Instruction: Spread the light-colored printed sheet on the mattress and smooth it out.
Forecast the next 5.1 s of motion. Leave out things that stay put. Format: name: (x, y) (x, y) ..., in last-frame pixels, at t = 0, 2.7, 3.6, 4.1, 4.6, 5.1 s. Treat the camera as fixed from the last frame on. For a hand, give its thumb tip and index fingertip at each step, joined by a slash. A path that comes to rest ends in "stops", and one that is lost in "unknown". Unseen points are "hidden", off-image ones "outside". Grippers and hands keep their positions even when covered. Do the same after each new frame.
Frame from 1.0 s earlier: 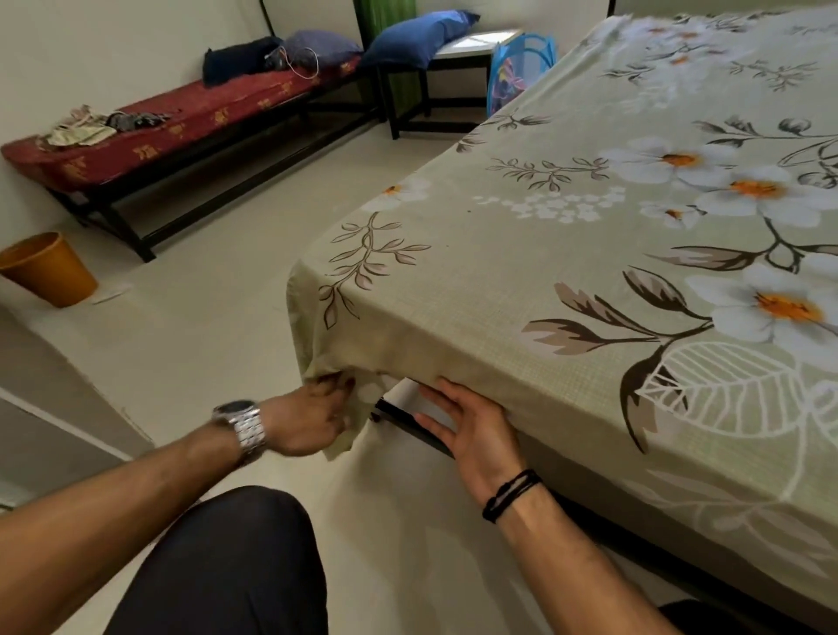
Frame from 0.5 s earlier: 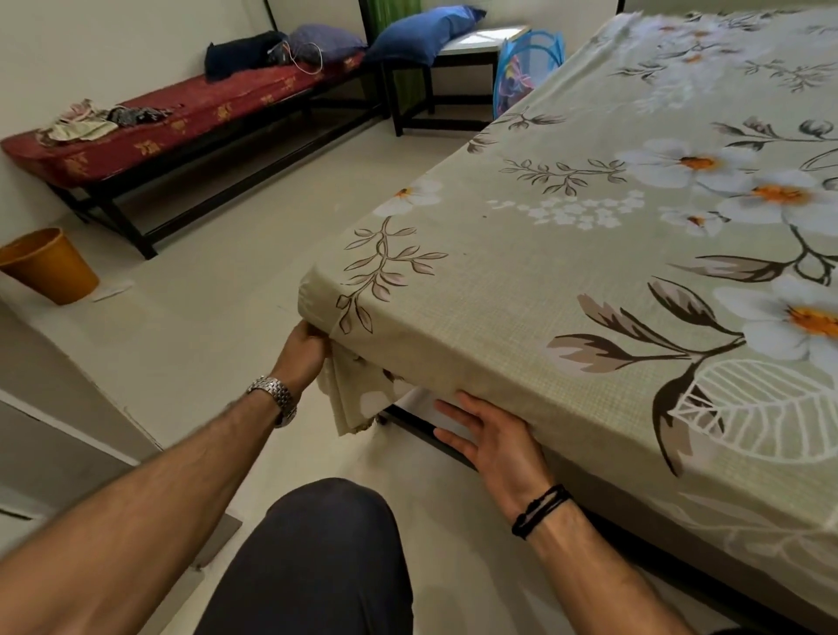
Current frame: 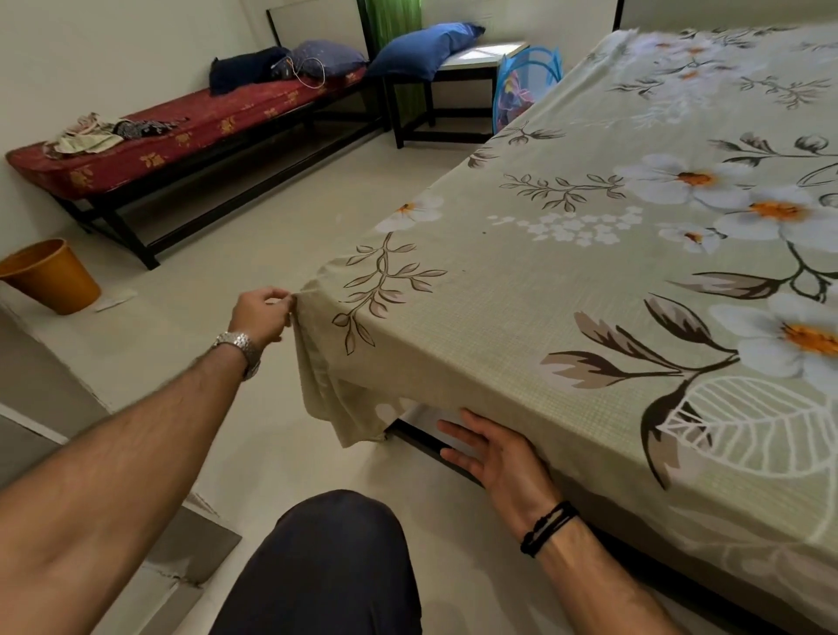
light green floral bedsheet: (628, 288) (604, 280) (544, 213) (532, 154) (481, 176) (463, 180)
left hand: (289, 298)/(292, 300) (345, 409)/(354, 405) (303, 297)/(323, 320) (257, 298)/(237, 313) (322, 309)/(331, 304) (309, 325)/(306, 329)
right hand: (463, 418)/(455, 400) (477, 420)/(446, 455) (298, 245)/(288, 241) (337, 260)/(326, 273) (325, 290)/(354, 313) (328, 284)/(337, 308)

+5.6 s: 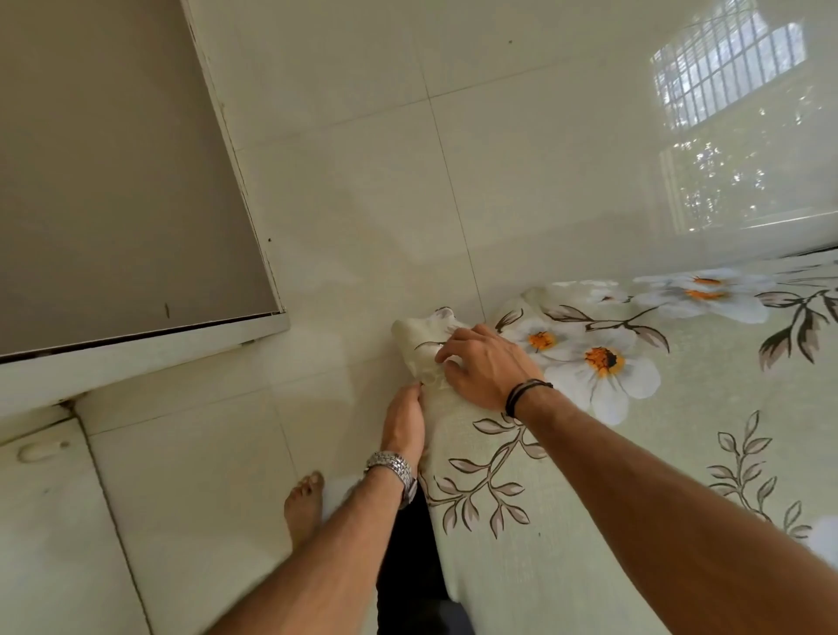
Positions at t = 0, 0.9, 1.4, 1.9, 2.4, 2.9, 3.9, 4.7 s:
light green floral bedsheet: (668, 426) (700, 420) (666, 422) (652, 435) (728, 454) outside outside outside
right hand: (452, 361)/(440, 359) (422, 377)/(444, 374) (418, 386)/(435, 392) (421, 382)/(438, 389) (447, 337)/(452, 349) (674, 349)/(681, 336) (798, 500)/(806, 556) (832, 506)/(832, 564)

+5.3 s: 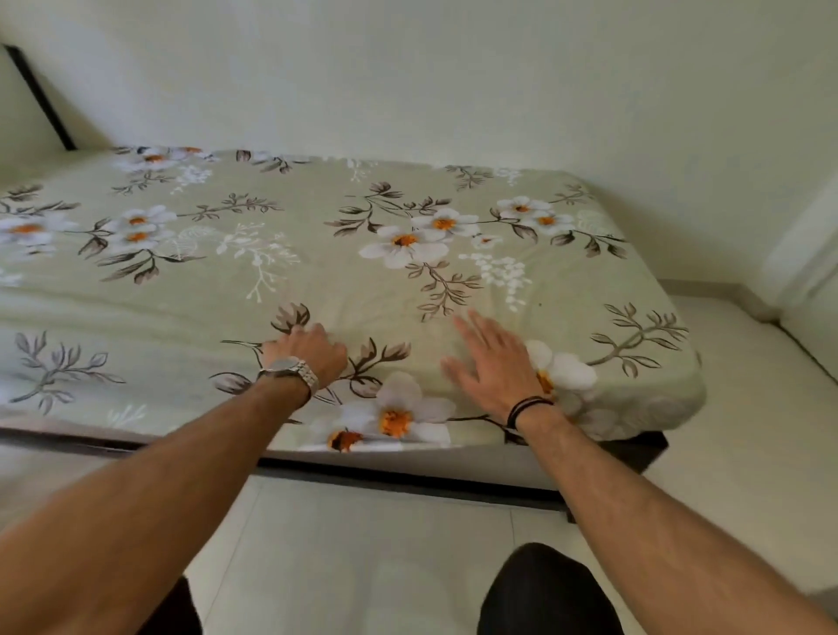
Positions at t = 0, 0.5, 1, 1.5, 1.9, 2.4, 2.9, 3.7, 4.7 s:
light green floral bedsheet: (340, 281) (353, 316) (369, 321) (368, 331) (368, 329) (372, 322) (383, 318) (391, 306) (408, 300)
left hand: (336, 342)/(321, 344) (390, 447)/(387, 452) (400, 454)/(403, 455) (399, 474)/(404, 499) (452, 463)/(455, 434) (438, 446)/(449, 440) (477, 457)/(478, 416) (479, 410)/(475, 414) (483, 400)/(474, 407)
right hand: (444, 363)/(451, 322) (558, 379)/(546, 381) (534, 420)/(540, 428) (492, 416)/(487, 424) (481, 441)/(488, 437) (474, 471)/(481, 443) (479, 453)/(479, 412) (473, 440)/(477, 429) (646, 391)/(652, 388)

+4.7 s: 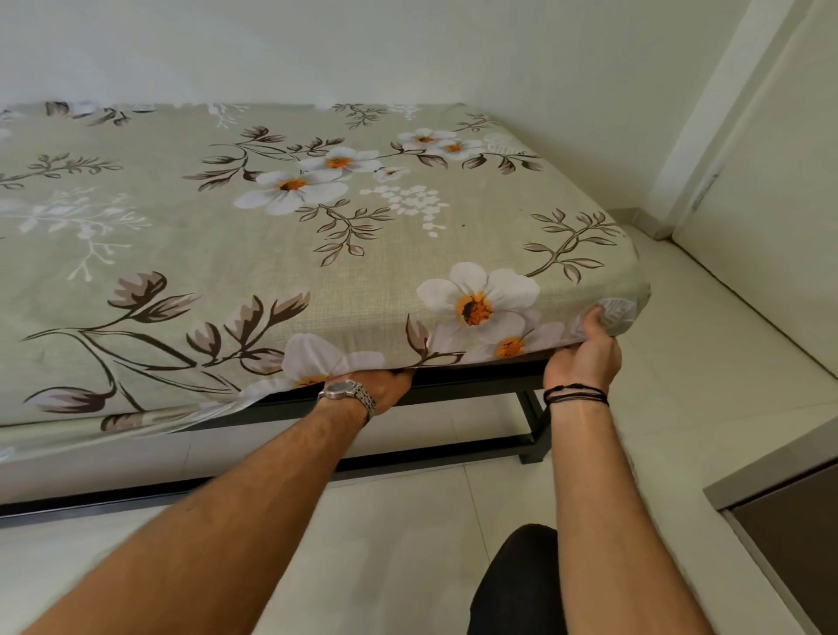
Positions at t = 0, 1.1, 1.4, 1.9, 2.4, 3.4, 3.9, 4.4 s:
light green floral bedsheet: (301, 249) (248, 264) (237, 259) (205, 264) (199, 260) (168, 260) (120, 271) (2, 295)
left hand: (414, 354)/(406, 365) (335, 440)/(324, 391) (306, 415)/(283, 374) (300, 369)/(291, 362) (282, 381)/(274, 368) (181, 391)/(167, 406) unknown
right hand: (585, 308)/(589, 305) (422, 330)/(421, 322) (424, 323)/(423, 319) (349, 341)/(315, 348) (338, 336)/(324, 336) (337, 330)/(323, 336) (211, 374)/(217, 391) (137, 354)/(172, 361)

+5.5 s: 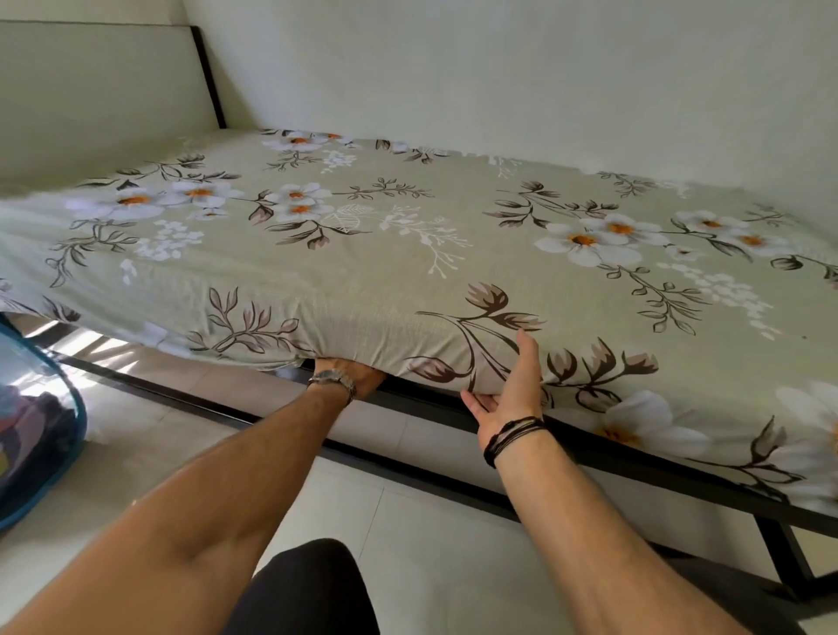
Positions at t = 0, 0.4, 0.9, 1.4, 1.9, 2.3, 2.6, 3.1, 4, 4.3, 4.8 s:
light green floral bedsheet: (426, 275) (425, 274) (432, 272) (424, 274) (439, 275) (439, 277) (447, 273) (434, 274) (383, 272) stops
left hand: (388, 366)/(376, 369) (370, 360)/(370, 337) (386, 377)/(376, 370) (396, 425)/(407, 393) (379, 378)/(367, 385) (377, 367)/(368, 377) (379, 368)/(367, 372) (375, 368)/(364, 380) (361, 401)/(354, 392) (282, 378)/(281, 382) (246, 408)/(209, 403)
right hand: (515, 332)/(502, 352) (510, 328)/(499, 339) (511, 334)/(498, 343) (504, 334)/(495, 348) (501, 344)/(495, 349) (488, 430)/(504, 408) (554, 472)/(596, 432) (552, 466)/(584, 456) (380, 388)/(385, 392) (376, 387)/(387, 388) (381, 386)/(392, 394)

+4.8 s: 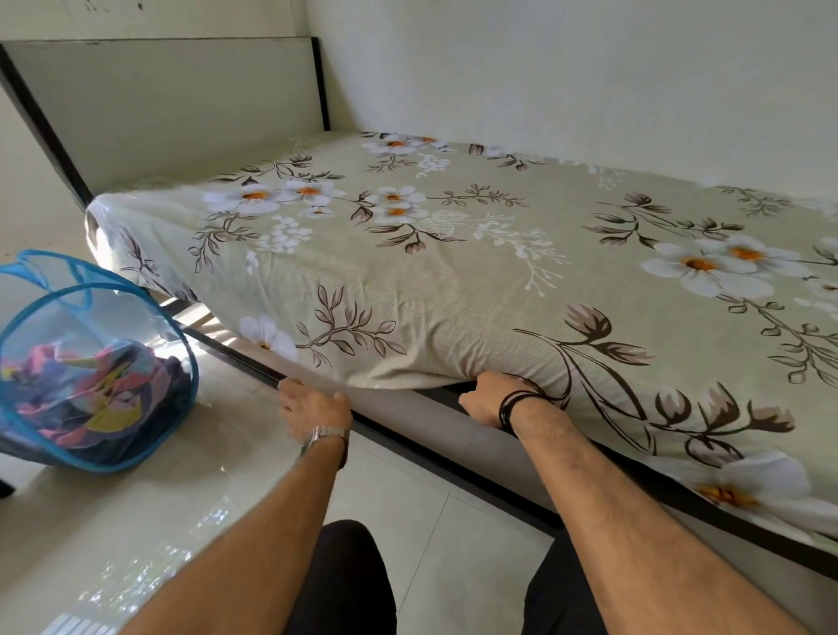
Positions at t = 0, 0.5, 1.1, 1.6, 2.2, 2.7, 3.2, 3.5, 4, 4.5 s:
light green floral bedsheet: (484, 281) (486, 277) (483, 274) (467, 255) (433, 239) (374, 221) (383, 220) (387, 218) (391, 228) (391, 230)
left hand: (338, 397)/(308, 387) (417, 368)/(414, 363) (421, 364)/(412, 359) (348, 416)/(340, 411) (294, 339)/(292, 319) (249, 329)/(266, 330) (253, 323)/(274, 314) (270, 294)/(283, 299) (272, 312)/(272, 305) (285, 318)/(281, 325)
right hand: (473, 397)/(480, 406) (473, 394)/(481, 395) (433, 381)/(456, 392) (395, 353)/(395, 353) (318, 345)/(306, 323) (296, 327)/(296, 321) (289, 364)/(296, 325) (292, 365)/(300, 326) (320, 349)/(321, 347) (274, 341)/(307, 324)

